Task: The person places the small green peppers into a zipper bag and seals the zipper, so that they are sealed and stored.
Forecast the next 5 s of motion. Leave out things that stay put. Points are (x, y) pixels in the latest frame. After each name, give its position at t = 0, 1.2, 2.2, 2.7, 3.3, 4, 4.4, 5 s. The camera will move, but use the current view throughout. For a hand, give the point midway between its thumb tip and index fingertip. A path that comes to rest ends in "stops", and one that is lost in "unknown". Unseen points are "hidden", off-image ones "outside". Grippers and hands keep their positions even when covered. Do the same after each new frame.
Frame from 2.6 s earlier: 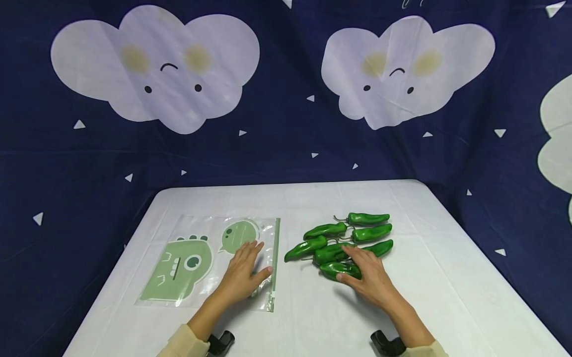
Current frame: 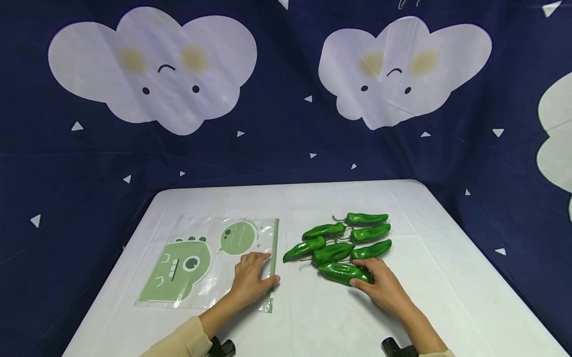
left hand: (274, 267) (275, 268) (273, 269) (269, 271) (268, 270) (262, 260) (258, 254) (251, 245)

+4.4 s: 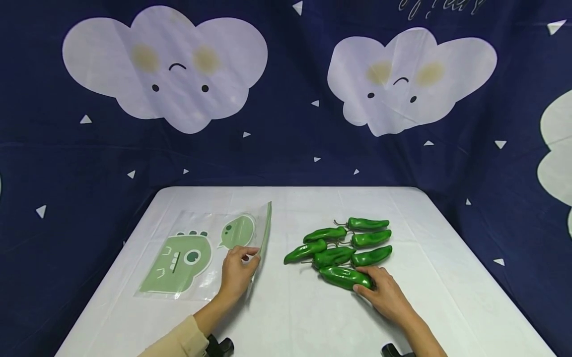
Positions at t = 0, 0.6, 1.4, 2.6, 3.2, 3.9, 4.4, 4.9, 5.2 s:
clear zipper bag with green dinosaur print: (208, 256) (209, 253) (209, 250) (214, 246) (215, 245) (215, 245) (217, 244) (220, 243) (221, 242)
small green pepper: (345, 278) (345, 278) (345, 279) (343, 270) (337, 256) (332, 247) (324, 240) (316, 234) (310, 230)
left hand: (259, 254) (253, 245) (250, 236) (247, 228) (246, 227) (247, 228) (248, 228) (251, 229) (253, 230)
right hand: (356, 277) (357, 278) (358, 278) (357, 272) (353, 258) (350, 249) (342, 244) (333, 236) (328, 232)

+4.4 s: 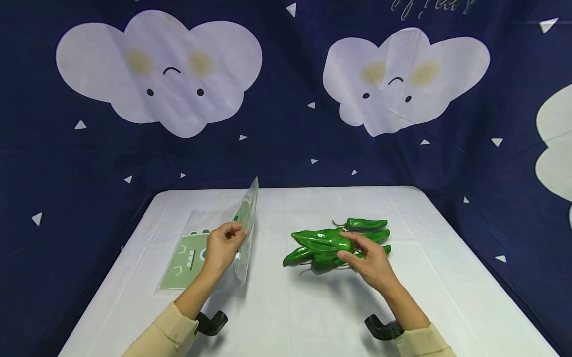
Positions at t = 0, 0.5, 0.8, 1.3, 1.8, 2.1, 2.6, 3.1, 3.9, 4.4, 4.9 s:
clear zipper bag with green dinosaur print: (214, 247) (217, 246) (219, 245) (221, 245) (223, 246) (223, 243) (224, 242) (224, 241) (224, 238) stops
small green pepper: (323, 241) (314, 235) (308, 231) (295, 225) (290, 224) (290, 225) (289, 229) (283, 228) (274, 220) (271, 215) (267, 213)
left hand: (245, 230) (248, 231) (251, 232) (254, 235) (258, 237) (256, 234) (253, 230) (252, 227) (252, 219) (251, 216) (249, 212)
right hand: (340, 244) (331, 237) (326, 233) (311, 226) (306, 224) (305, 224) (303, 227) (296, 226) (287, 217) (284, 212) (282, 211)

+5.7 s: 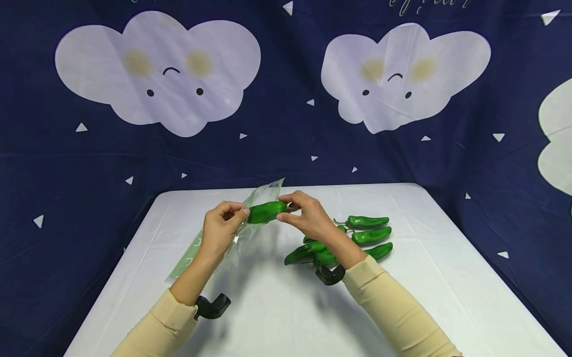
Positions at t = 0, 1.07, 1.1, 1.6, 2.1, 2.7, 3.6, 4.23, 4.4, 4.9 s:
right hand: (279, 208) (275, 202) (276, 202) (283, 202) (296, 209) (317, 224) (349, 233) (361, 238) (364, 239) (369, 241)

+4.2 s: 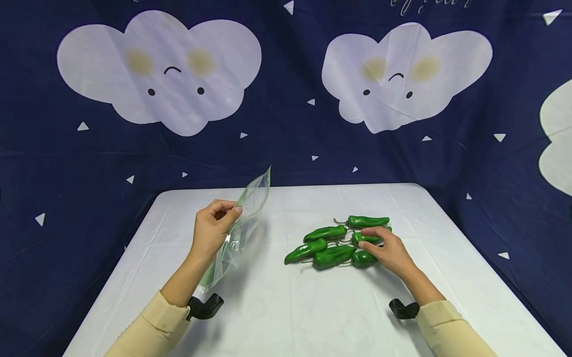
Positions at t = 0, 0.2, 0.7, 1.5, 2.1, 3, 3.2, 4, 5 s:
small green pepper: (366, 257) (366, 257) (366, 257) (369, 254) (368, 259) (369, 262) (369, 262) (369, 257) (342, 224)
right hand: (361, 238) (364, 239) (370, 241) (379, 246) (378, 252) (376, 258) (376, 259) (378, 255) (348, 223)

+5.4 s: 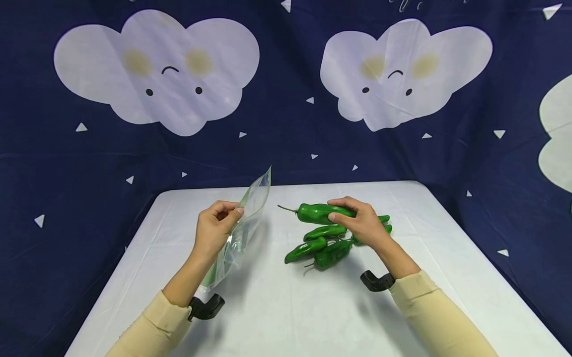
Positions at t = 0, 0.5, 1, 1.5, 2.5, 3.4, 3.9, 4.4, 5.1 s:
small green pepper: (323, 213) (312, 204) (303, 197) (296, 195) (284, 189) (274, 191) (269, 195) (268, 204) (268, 210)
right hand: (330, 210) (319, 201) (308, 193) (301, 190) (291, 181) (281, 182) (279, 187) (279, 198) (279, 207)

